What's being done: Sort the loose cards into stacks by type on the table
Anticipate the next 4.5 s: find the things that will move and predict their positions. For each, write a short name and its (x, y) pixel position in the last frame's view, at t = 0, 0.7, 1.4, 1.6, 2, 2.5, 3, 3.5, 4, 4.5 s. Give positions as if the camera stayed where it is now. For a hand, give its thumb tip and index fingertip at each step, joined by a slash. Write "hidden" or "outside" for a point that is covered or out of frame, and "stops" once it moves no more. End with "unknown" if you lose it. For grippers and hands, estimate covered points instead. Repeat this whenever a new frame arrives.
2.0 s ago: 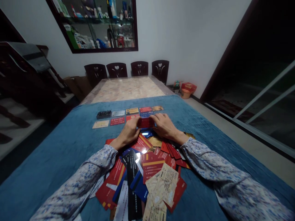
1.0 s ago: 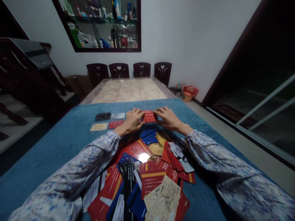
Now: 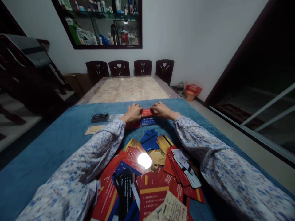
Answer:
left hand: (142, 116)/(143, 114) (142, 117)/(141, 117) (141, 117)/(143, 117) (141, 115)/(143, 117) (141, 115)/(143, 117) (139, 118)/(142, 120) (141, 126)/(144, 129) (147, 140)/(150, 140) (151, 148)/(150, 145) (147, 145)/(145, 144)
right hand: (153, 115)/(151, 113) (152, 115)/(151, 115) (152, 115)/(150, 115) (152, 115)/(150, 114) (155, 114)/(151, 112) (156, 114)/(156, 116) (157, 123)/(156, 124) (153, 135)/(151, 135) (153, 140)/(150, 140) (152, 144)/(147, 139)

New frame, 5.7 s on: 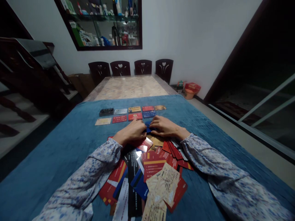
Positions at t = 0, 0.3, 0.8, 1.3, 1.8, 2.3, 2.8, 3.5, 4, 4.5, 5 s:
blue card with white text: (148, 128) (148, 128) (149, 125) (149, 121) (149, 120) (149, 120) (150, 120) (148, 122) stops
left hand: (145, 133)/(143, 136) (144, 132)/(144, 134) (142, 127)/(145, 130) (140, 124)/(143, 127) (143, 121)/(146, 123) (143, 124)/(148, 125) (137, 122)/(146, 120) (143, 124)/(147, 121) (141, 125)/(146, 121) (143, 127)/(146, 120) (144, 129)/(146, 119)
right hand: (151, 133)/(149, 131) (151, 131)/(150, 131) (151, 126)/(151, 128) (156, 124)/(154, 126) (155, 125)/(155, 124) (154, 119)/(151, 117) (152, 118)/(150, 117) (152, 122)/(149, 120) (156, 125)/(152, 120) (155, 127)/(151, 118) (154, 128)/(151, 118)

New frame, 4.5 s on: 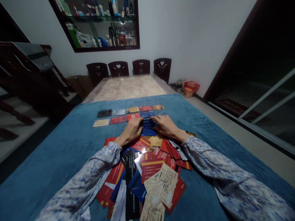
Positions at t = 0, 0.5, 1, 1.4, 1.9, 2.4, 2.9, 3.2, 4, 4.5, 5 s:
blue card with white text: (147, 123) (147, 124) (148, 123) (148, 124) (149, 124) (149, 123) (147, 116) (147, 115) stops
left hand: (141, 127)/(145, 121) (142, 130)/(144, 119) (144, 130)/(144, 119) (143, 130)/(145, 121) (144, 131)/(144, 123) (143, 129)/(143, 121) (142, 122)/(143, 115) (142, 120)/(143, 115) stops
right hand: (154, 128)/(149, 118) (152, 128)/(150, 118) (151, 128)/(150, 119) (153, 129)/(151, 121) (156, 129)/(153, 123) (157, 127)/(153, 121) (154, 120)/(152, 117) (154, 118)/(152, 114) stops

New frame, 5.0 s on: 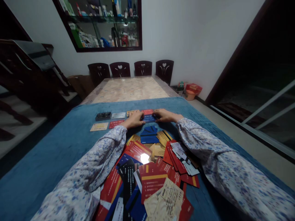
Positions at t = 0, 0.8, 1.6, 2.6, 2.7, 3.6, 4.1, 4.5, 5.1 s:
gold card with black stripe: (162, 138) (162, 138) (162, 138) (161, 137) (159, 136) (151, 135) (151, 133) (152, 130) (152, 128)
left hand: (144, 123)/(143, 120) (144, 123)/(142, 120) (144, 124)/(146, 125) (149, 139)/(160, 138) (148, 139)/(156, 138) (145, 138)/(149, 137) (145, 135)/(148, 137) (143, 131)/(146, 134) (143, 130)/(147, 131)
right hand: (156, 121)/(152, 118) (156, 122)/(151, 115) (158, 123)/(153, 119) (161, 130)/(158, 128) (160, 131)/(157, 130) (156, 140)/(155, 135) (158, 136)/(156, 135) (161, 132)/(159, 133) (160, 131)/(158, 132)

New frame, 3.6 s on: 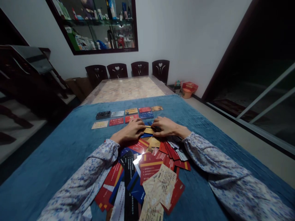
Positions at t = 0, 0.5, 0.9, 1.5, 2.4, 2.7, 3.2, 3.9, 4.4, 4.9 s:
gold card with black stripe: (149, 130) (148, 128) (149, 126) (149, 124) (149, 120) (150, 120) (148, 123) (146, 125) stops
left hand: (143, 133)/(147, 132) (143, 130)/(146, 132) (141, 127)/(144, 130) (141, 126)/(145, 127) (142, 127)/(145, 127) (140, 123)/(145, 123) (144, 124)/(147, 123) (141, 125)/(145, 123) (139, 127)/(144, 122) (141, 129)/(143, 120)
right hand: (153, 135)/(152, 130) (155, 130)/(153, 130) (157, 127)/(155, 129) (156, 127)/(155, 128) (153, 119)/(150, 117) (151, 119)/(149, 119) (148, 123)/(148, 123) (151, 123)/(150, 122) (153, 127)/(149, 119) (152, 127)/(149, 119)

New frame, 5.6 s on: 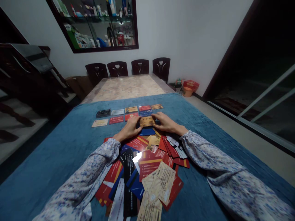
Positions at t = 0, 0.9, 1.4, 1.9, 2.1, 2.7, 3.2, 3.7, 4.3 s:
gold card with black stripe: (147, 122) (149, 122) (152, 118) (156, 110) (157, 109) (157, 106) stops
left hand: (141, 127)/(143, 118) (142, 128)/(143, 121) (146, 123)/(147, 117) (150, 117)/(150, 111) (152, 115)/(151, 110) (154, 110)/(152, 108) stops
right hand: (154, 125)/(149, 117) (156, 126)/(152, 119) (159, 121)/(156, 116) (161, 115)/(157, 109) (162, 113)/(159, 108) (163, 109)/(160, 106) stops

